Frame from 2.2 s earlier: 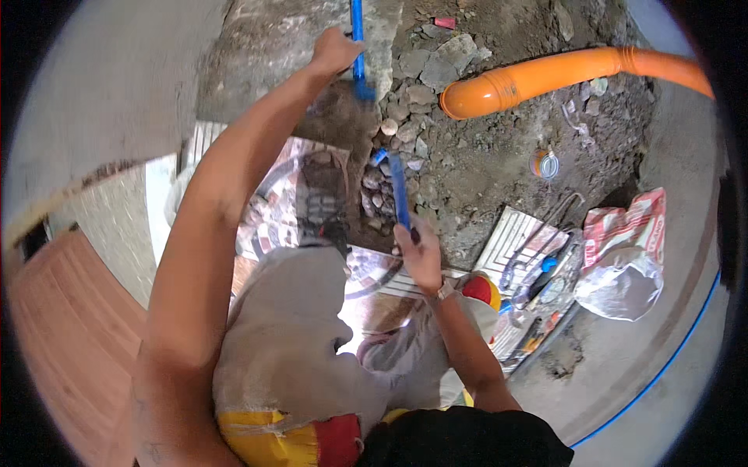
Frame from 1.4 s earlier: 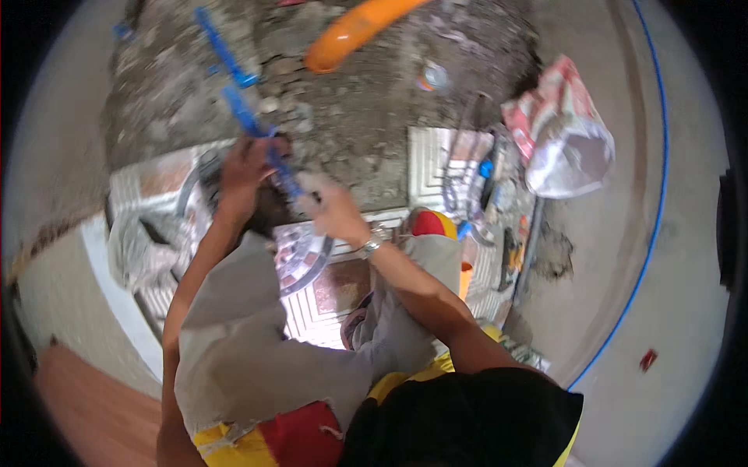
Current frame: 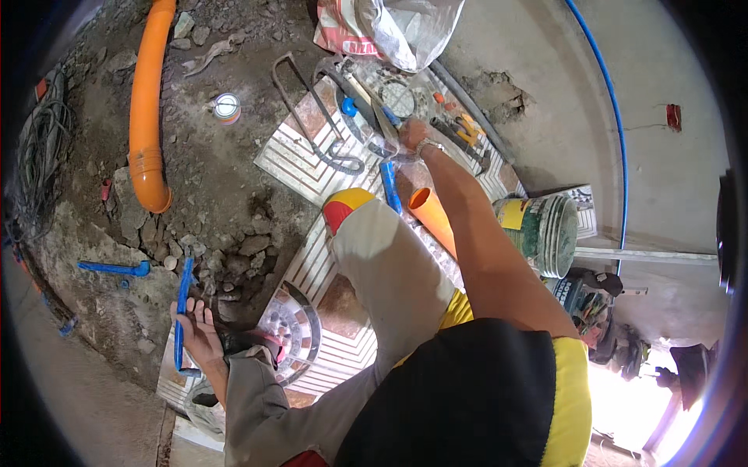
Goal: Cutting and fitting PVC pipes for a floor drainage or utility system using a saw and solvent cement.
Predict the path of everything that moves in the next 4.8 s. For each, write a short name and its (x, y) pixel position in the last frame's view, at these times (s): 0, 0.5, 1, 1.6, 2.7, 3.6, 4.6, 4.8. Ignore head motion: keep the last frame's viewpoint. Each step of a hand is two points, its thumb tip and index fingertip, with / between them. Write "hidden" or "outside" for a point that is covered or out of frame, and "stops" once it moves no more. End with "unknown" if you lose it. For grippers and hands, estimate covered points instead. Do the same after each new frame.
blue PVC pipe with short bent end: (181, 309) (190, 306) (191, 311) (135, 352) (138, 370) (162, 342) (173, 301) (181, 284)
metal-frame hacksaw: (313, 114) (313, 114) (313, 114) (313, 114) (313, 114) (343, 97) (379, 108) (274, 235)
wooden-handled tool: (381, 107) (373, 82) (397, 111) (201, 207) (181, 294) hidden hidden (317, 306)
left hand: (179, 320)/(177, 300) (186, 308)/(186, 297) (190, 309)/(190, 301) (128, 363)/(121, 344) (146, 360)/(134, 355) (158, 336)/(160, 330) (176, 313)/(169, 312) (184, 296)/(178, 302)
right hand: (402, 131)/(407, 129) (375, 91)/(380, 82) (377, 73)/(381, 73) (246, 190)/(235, 169) (210, 280)/(206, 262) (362, 143)/(370, 126) (324, 177)/(319, 146) (246, 278)/(243, 263)

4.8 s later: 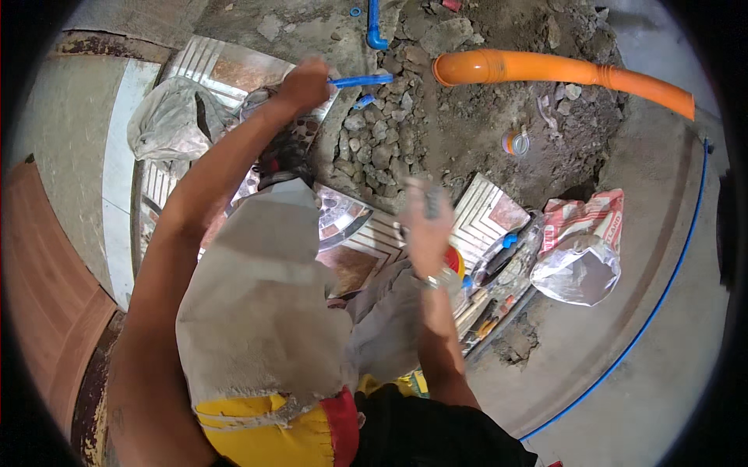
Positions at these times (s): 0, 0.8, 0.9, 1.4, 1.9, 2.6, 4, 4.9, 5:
metal-frame hacksaw: (427, 201) (357, 99) (351, 83) (349, 60) (345, 59) (354, 60) (353, 91) (355, 87) (357, 101)
left hand: (332, 85)/(322, 75) (344, 83)/(331, 81) (343, 85)/(333, 83) (340, 93)/(332, 68) (336, 95)/(332, 72) (335, 100)/(337, 80) stops
right hand: (420, 194)/(426, 186) (366, 169)/(372, 168) (362, 155)/(368, 157) (356, 129)/(363, 130) (354, 121)/(362, 115) (357, 138)/(363, 139) (357, 160)/(364, 157) (355, 149)/(362, 146) (360, 164)/(367, 159)

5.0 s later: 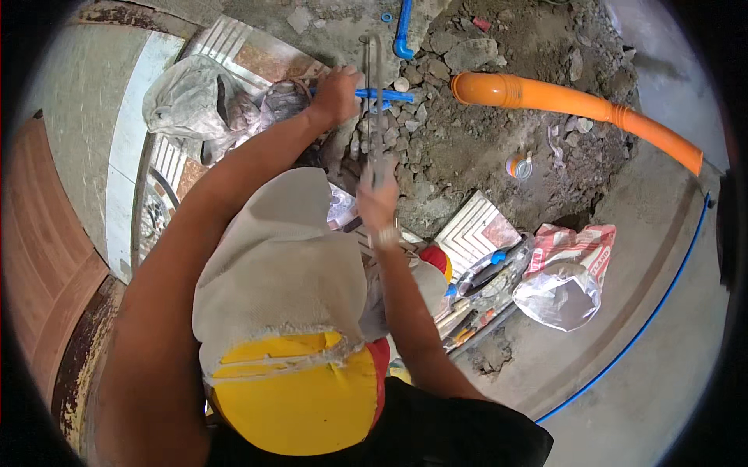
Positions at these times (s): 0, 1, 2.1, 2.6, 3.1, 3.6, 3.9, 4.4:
blue PVC pipe with short bent end: (361, 92) (351, 89) (352, 86) (346, 83) (325, 39) (514, 144) (541, 205) (541, 205)
metal-frame hacksaw: (375, 107) (369, 147) (367, 83) (363, 70) (417, 141) (429, 156) (450, 188) (515, 253)
left hand: (352, 98)/(359, 78) (343, 99)/(350, 74) (351, 95)/(355, 80) (351, 97)/(353, 83) (338, 50)/(331, 41) (550, 149)/(548, 148) (547, 214)/(546, 203) (365, 76)/(368, 64)
right hand: (368, 167)/(375, 163) (364, 216)/(366, 215) (361, 147)/(372, 145) (361, 136)/(370, 133) (406, 207)/(407, 207) (409, 206)/(409, 202) (427, 211)/(419, 205) (481, 278)/(477, 276)

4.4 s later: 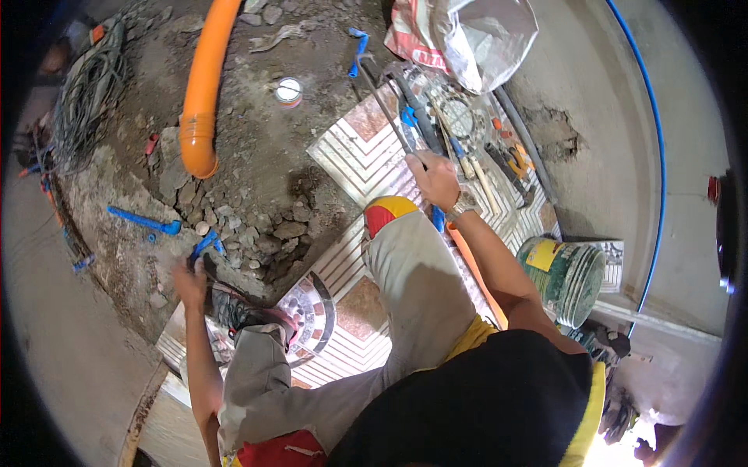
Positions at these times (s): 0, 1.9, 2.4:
metal-frame hacksaw: (389, 107) (365, 128) (365, 128)
short straight blue PVC pipe piece: (203, 244) (198, 248) (216, 269)
left hand: (199, 259)/(191, 254) (184, 260)/(186, 248) (205, 273)/(209, 267)
right hand: (409, 163)/(413, 162) (372, 198)/(371, 192) (435, 187)/(446, 189)

